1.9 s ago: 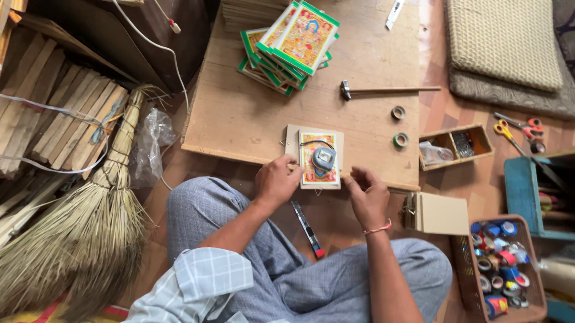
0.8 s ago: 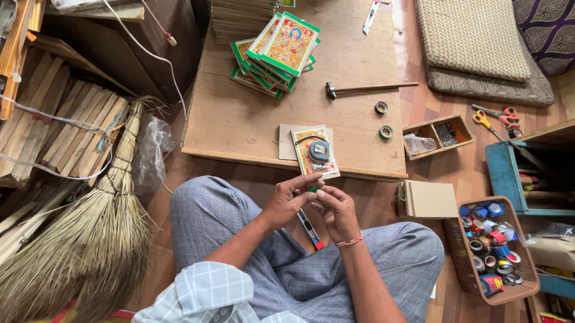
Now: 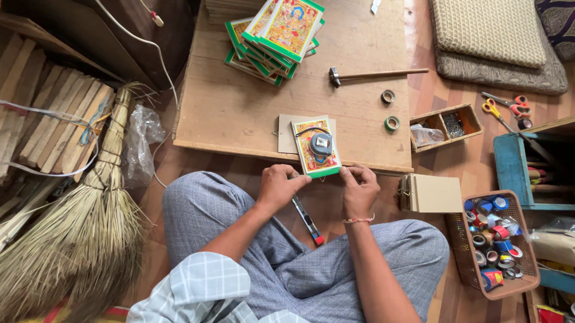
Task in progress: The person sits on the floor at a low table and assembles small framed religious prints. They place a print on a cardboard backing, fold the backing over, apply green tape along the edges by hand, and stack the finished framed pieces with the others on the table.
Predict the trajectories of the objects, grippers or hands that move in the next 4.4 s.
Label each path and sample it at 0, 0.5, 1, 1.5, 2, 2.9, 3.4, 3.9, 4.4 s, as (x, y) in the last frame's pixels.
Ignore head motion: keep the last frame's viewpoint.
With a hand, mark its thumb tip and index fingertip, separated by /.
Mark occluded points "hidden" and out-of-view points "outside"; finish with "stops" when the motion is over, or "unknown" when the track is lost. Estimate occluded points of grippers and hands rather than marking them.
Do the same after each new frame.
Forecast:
utility knife with red end: (307, 221) (307, 221) (307, 221) (307, 221) (307, 221) (307, 221) (307, 221) (307, 221) (312, 202)
left hand: (309, 180)/(297, 182) (306, 175)/(299, 174) (306, 176)/(300, 175) (306, 175)/(300, 175) (305, 176)/(301, 176) (305, 175)/(301, 179) (305, 176)/(302, 180) (305, 173)/(304, 177) (308, 165)/(305, 154)
right hand: (343, 169)/(346, 171) (342, 168)/(344, 169) (341, 168)/(343, 169) (340, 168)/(343, 170) (341, 168)/(347, 166) (337, 167)/(346, 163) (337, 166)/(341, 164) (347, 167)/(349, 167) (314, 205)/(315, 201)

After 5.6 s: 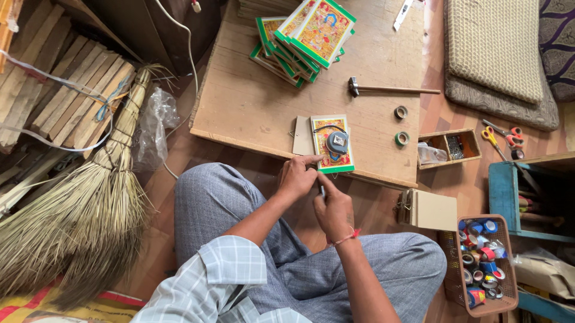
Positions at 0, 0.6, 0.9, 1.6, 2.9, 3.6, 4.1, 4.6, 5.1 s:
gray-blue tape measure: (338, 143) (338, 143) (338, 143) (374, 149) (377, 151) (335, 146) stops
small roll of green tape: hidden hidden hidden (312, 179) hidden hidden (314, 179) (329, 186) (318, 187)
utility knife with red end: (322, 190) (306, 221) stops
left hand: (313, 170)/(321, 155) (312, 170)/(321, 156) (313, 167)/(320, 155) (319, 164)/(318, 169) (316, 172)/(312, 179) (315, 172)/(312, 175) (316, 181)/(317, 169) (331, 192)/(337, 174) (332, 193)/(322, 184)
right hand: (320, 195)/(319, 174) (321, 171)/(338, 161) (318, 172)/(335, 162) (362, 148)/(379, 140) (363, 155)/(380, 139) (333, 159)/(338, 138) (339, 195)/(336, 187) (340, 190)/(334, 183) (335, 188)/(334, 183)

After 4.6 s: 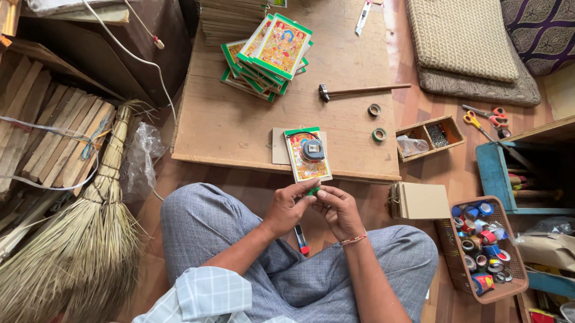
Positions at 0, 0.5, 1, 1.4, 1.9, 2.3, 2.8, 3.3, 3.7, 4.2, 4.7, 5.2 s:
utility knife with red end: (300, 236) (300, 236) (300, 236) (300, 236) (300, 236) (300, 236) (300, 236) (300, 236) (300, 236) (300, 236) (296, 210) (308, 196)
left hand: (313, 197)/(316, 179) (315, 197)/(305, 190) (298, 183)/(286, 186) (296, 183)/(292, 183) (297, 184)/(293, 184) (298, 184)/(294, 184) (298, 184)/(293, 184) (299, 185)/(296, 186) (300, 183)/(298, 185) (300, 178)/(298, 181) (301, 179)/(299, 179) (301, 178)/(301, 177)
right hand: (323, 194)/(318, 188) (319, 192)/(318, 188) (334, 177)/(335, 178) (332, 178)/(334, 179) (332, 177)/(345, 173) (332, 177)/(335, 176) (332, 176)/(335, 175) (307, 182)/(331, 176) (334, 173)/(335, 175) (335, 169)/(328, 170) (303, 220)/(307, 217) (309, 202)/(309, 179)

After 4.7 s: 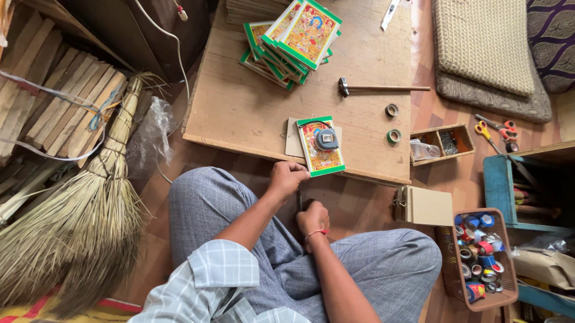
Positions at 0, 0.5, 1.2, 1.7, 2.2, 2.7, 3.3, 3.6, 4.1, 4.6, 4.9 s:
colorful religious print on cardboard backing: (320, 146) (320, 146) (320, 146) (321, 145) (317, 144) (330, 138) (314, 25) stops
gray-blue tape measure: (326, 139) (326, 139) (326, 139) (326, 139) (326, 136) (368, 149) stops
small roll of green tape: hidden hidden hidden hidden (306, 180) (307, 173) (304, 172) (298, 176) (279, 181) stops
utility knife with red end: (300, 203) (319, 192) (312, 191) (302, 214) stops
plain cardboard backing: (431, 207) (431, 207) (431, 207) (431, 207) (431, 207) (431, 207) (431, 207) (431, 207) (431, 207) (423, 205) (419, 204)
left hand: (310, 173)/(308, 173) (310, 172)/(310, 171) (303, 166)/(303, 167) (302, 162)/(302, 172) (319, 168)/(317, 172) (319, 161)/(319, 166) (312, 155)/(312, 165) (303, 160)/(305, 166) (287, 166)/(288, 173) stops
right hand: (305, 213)/(309, 211) (317, 197)/(320, 175) (312, 206)/(314, 178) (310, 173)/(331, 160) (316, 141)/(333, 127) (354, 152)/(351, 147) (309, 89)/(310, 83) (412, 187)/(414, 182) (402, 272)/(423, 272) (417, 234)/(436, 200) (418, 226)/(417, 183)

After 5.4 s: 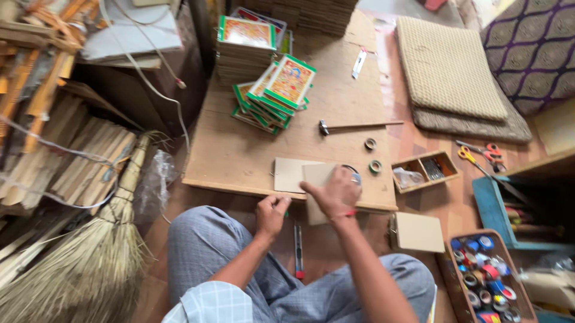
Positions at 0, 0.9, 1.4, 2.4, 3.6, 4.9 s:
small roll of green tape: (285, 214) (275, 223) (276, 222) hidden hidden hidden
plain cardboard backing: (322, 193) (289, 186) (290, 180) (290, 180) (303, 194) (303, 191)
colorful religious print with white border: (426, 308) (426, 304) (428, 308) (308, 187) (303, 185) (303, 186)
left hand: (288, 198)/(289, 201) (285, 211)/(283, 217) (284, 208)/(284, 211) (297, 193)/(295, 194) (291, 197)/(290, 181) (291, 198)/(291, 181)
right hand: (302, 185)/(339, 170) (411, 304)/(438, 307) (430, 310)/(435, 318) (326, 191)/(326, 189) (318, 190)/(322, 188) (319, 191)/(322, 190)

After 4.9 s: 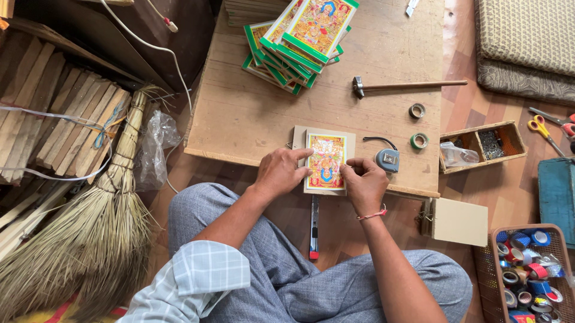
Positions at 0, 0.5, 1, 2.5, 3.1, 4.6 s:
gray-blue tape measure: (388, 160) (387, 160) (329, 158) (335, 158) stops
small roll of green tape: hidden hidden hidden (324, 206) (306, 194) hidden
left hand: (310, 172)/(311, 152) (309, 172)/(312, 152) (311, 170)/(313, 150) (324, 216)/(333, 194) (322, 198)/(312, 192) (317, 189)/(310, 186)
right hand: (344, 165)/(348, 164) (375, 163)/(393, 148) (327, 169)/(333, 148) (337, 206)/(332, 201) (354, 190)/(358, 189) (354, 187)/(356, 188)

